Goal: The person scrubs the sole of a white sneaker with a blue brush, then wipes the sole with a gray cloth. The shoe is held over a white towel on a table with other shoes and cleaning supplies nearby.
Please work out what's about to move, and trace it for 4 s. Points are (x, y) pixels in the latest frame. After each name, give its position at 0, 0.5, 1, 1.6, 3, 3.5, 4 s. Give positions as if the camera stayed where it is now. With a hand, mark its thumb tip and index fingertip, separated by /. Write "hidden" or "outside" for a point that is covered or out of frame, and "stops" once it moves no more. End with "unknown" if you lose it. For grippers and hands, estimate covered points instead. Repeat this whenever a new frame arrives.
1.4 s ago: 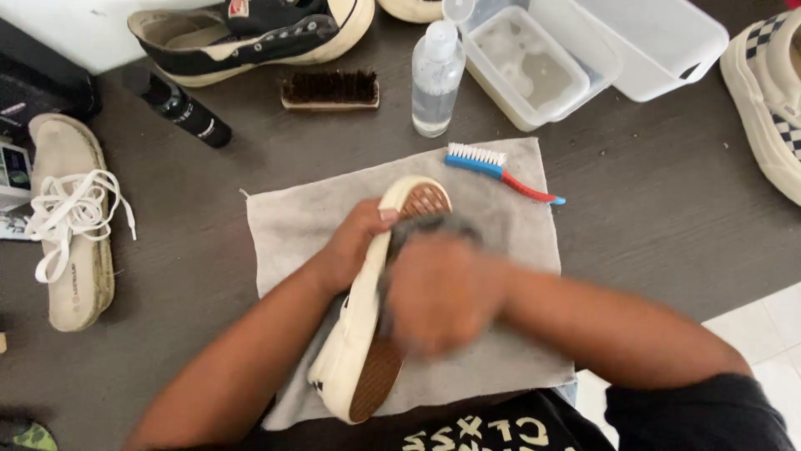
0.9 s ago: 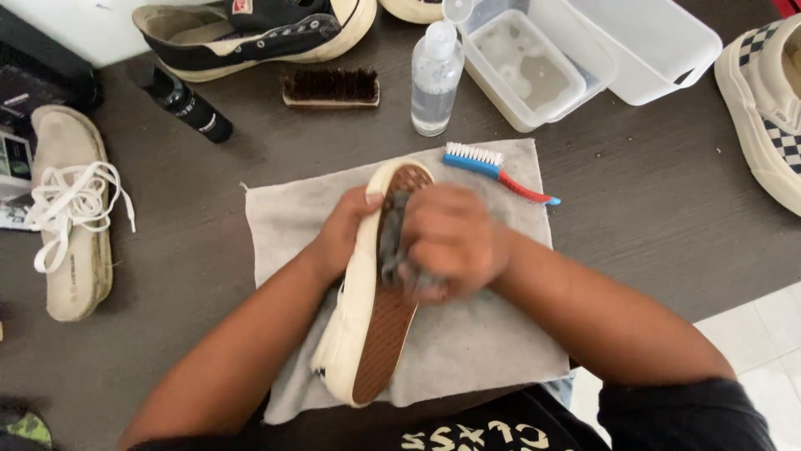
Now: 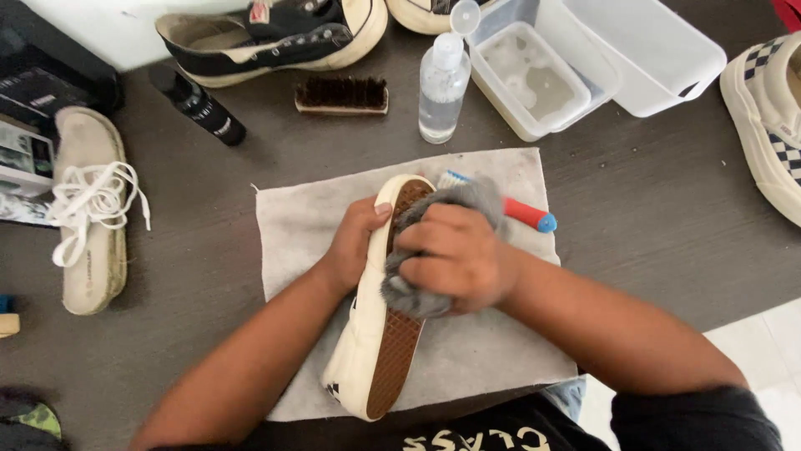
gray cloth: (438, 244) (519, 222) (396, 215) (373, 318) (376, 303) (280, 108) (301, 161)
left hand: (404, 192)/(404, 214) (371, 197)/(406, 200) (384, 178)/(418, 198) (398, 184)/(431, 204) (386, 200)/(422, 214) (380, 188)/(427, 202) (375, 186)/(433, 216)
right hand: (417, 293)/(401, 274) (566, 264)/(547, 219) (386, 254)/(391, 218) (349, 360)/(371, 349) (355, 354)/(374, 346) (273, 111)/(266, 69) (314, 166)/(319, 144)

